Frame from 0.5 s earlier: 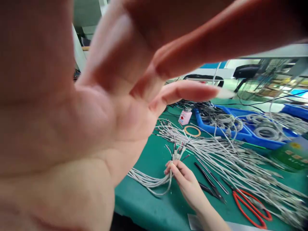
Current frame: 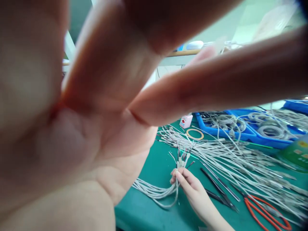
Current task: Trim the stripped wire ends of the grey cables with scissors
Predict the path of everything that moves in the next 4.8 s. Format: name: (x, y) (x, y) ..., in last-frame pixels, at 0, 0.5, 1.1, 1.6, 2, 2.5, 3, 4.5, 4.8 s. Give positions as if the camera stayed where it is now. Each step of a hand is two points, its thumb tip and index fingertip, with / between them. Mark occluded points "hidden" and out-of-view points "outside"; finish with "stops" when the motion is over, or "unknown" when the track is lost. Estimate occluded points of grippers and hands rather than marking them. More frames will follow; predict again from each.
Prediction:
bundle of grey cables with stripped ends: (152, 191) (159, 188) (141, 170) (142, 166) (140, 164) stops
right hand: (176, 170)/(172, 176) (177, 168)/(174, 178) (177, 175)/(176, 184) (178, 183)/(176, 192) (185, 170)/(183, 176) (177, 178)/(182, 182) (175, 178)/(176, 180) (168, 184)/(170, 192) (167, 186)/(170, 192)

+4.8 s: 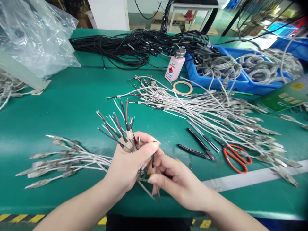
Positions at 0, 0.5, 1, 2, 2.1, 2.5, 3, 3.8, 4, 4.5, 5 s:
bundle of grey cables with stripped ends: (100, 162) (100, 164) (103, 171) (98, 179) (99, 178) (100, 176) (99, 172) (95, 173) (96, 172) stops
red-handled scissors: (232, 154) (232, 154) (232, 154) (232, 154) (232, 154) (232, 154) (232, 155) (209, 190) (208, 195) (212, 201) (211, 201)
left hand: (161, 144)/(155, 147) (157, 143)/(154, 146) (159, 147)/(157, 147) (162, 153)/(159, 152) (162, 155)/(159, 152) (162, 155)/(159, 152) (161, 154)/(158, 154) (167, 167)/(163, 169) (165, 169)/(163, 173) (167, 174)/(163, 174) (168, 175)/(165, 177)
right hand: (150, 178)/(155, 180) (150, 176)/(155, 181) (209, 140)/(203, 142) (244, 144)/(242, 144) (251, 140)/(249, 141) (258, 133)/(252, 134) (231, 158)/(239, 156) (191, 198)/(210, 201) (188, 204)/(207, 209) (191, 205)/(204, 211) (190, 206)/(200, 215)

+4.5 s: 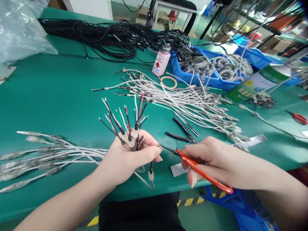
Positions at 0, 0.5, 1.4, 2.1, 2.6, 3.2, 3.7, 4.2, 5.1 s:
bundle of grey cables with stripped ends: (94, 155) (94, 155) (96, 154) (91, 154) (94, 150) stops
red-handled scissors: (195, 166) (194, 167) (194, 165) (160, 135) (168, 126) (165, 134) (165, 138) (160, 144) (158, 145)
left hand: (160, 150)/(157, 150) (161, 151)/(158, 153) (160, 147)/(159, 149) (153, 124)/(151, 120) (147, 120)/(148, 123) (157, 131)/(155, 134) (155, 130)/(147, 134) (154, 128)/(150, 131) (151, 126)/(150, 129)
right hand: (180, 168)/(189, 176) (179, 171)/(186, 179) (179, 166)/(191, 178) (146, 141)/(148, 135) (154, 133)/(153, 132) (152, 141)/(151, 147) (147, 153)/(155, 151) (142, 162)/(146, 157) (140, 159)/(149, 156)

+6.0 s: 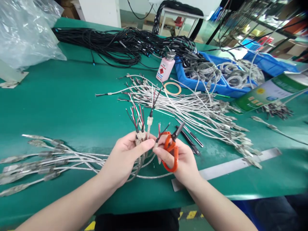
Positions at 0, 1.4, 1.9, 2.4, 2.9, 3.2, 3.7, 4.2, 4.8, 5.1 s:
red-handled scissors: (171, 147) (171, 152) (166, 155) (169, 153) (169, 153) (168, 153) (168, 153) (164, 154) (162, 157) (161, 158)
left hand: (156, 138)/(154, 139) (154, 143)/(147, 148) (150, 139)/(148, 144) (150, 143)/(150, 149) (151, 143)/(149, 147) (152, 142)/(148, 147) (153, 145)/(150, 151) (150, 141)/(145, 146) (149, 139)/(147, 141) (149, 139)/(146, 144)
right hand: (153, 150)/(156, 148) (149, 158)/(155, 159) (147, 160)/(151, 162) (148, 159)/(152, 162) (146, 162)/(154, 161) (146, 163)/(155, 162) (149, 162)/(147, 172) (146, 164)/(150, 162) (143, 167)/(149, 169) (141, 169)/(147, 173)

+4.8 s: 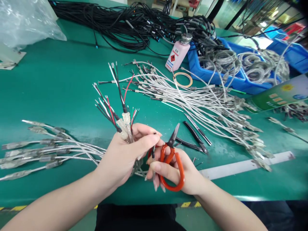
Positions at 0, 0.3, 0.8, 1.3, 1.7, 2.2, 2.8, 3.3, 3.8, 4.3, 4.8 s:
bundle of grey cables with stripped ends: (93, 152) (93, 152) (93, 151) (93, 153) (92, 154) (94, 154) (86, 154) (89, 154) stops
red-handled scissors: (171, 155) (170, 156) (170, 157) (175, 156) (168, 165) (166, 169) (175, 155) (171, 158) (168, 160) stops
left hand: (158, 135)/(156, 138) (159, 134)/(155, 141) (160, 134)/(158, 139) (160, 131)/(158, 138) (155, 134)/(152, 138) (155, 134)/(153, 139) (162, 141)/(156, 147) (158, 134)/(154, 137) (156, 132)/(153, 137) stops
right hand: (150, 165)/(155, 167) (148, 167)/(153, 171) (148, 165)/(153, 168) (153, 160)/(157, 162) (148, 166)/(154, 167) (145, 171)/(152, 170) (157, 154)/(157, 158) (151, 160)/(152, 162) (150, 163)/(150, 166) (149, 164)/(149, 167) (147, 165)/(150, 169)

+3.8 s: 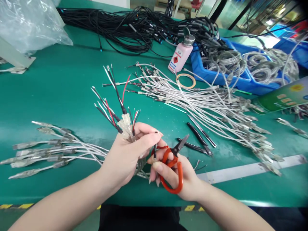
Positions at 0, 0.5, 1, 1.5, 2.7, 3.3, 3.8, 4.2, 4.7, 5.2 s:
bundle of grey cables with stripped ends: (96, 153) (97, 153) (97, 153) (93, 154) (96, 153) (94, 155) (95, 159) (96, 157) (99, 160) (94, 159)
red-handled scissors: (172, 162) (171, 163) (171, 163) (189, 148) (202, 160) (207, 122) (184, 154) (182, 156) (181, 159) (223, 126)
left hand: (159, 134)/(157, 138) (159, 135)/(156, 139) (159, 135)/(156, 140) (161, 135)/(157, 138) (166, 145)/(163, 148) (168, 138)/(168, 139) (175, 143)/(166, 142) (169, 138)/(165, 144) (167, 139)/(162, 146) (161, 131)/(160, 125)
right hand: (154, 164)/(153, 167) (152, 166)/(153, 169) (151, 167)/(154, 171) (188, 149)/(169, 156) (181, 172)/(197, 178) (188, 116)/(186, 134) (156, 162)/(164, 160) (157, 164)/(163, 162) (157, 163)/(161, 165) (200, 122)/(205, 114)

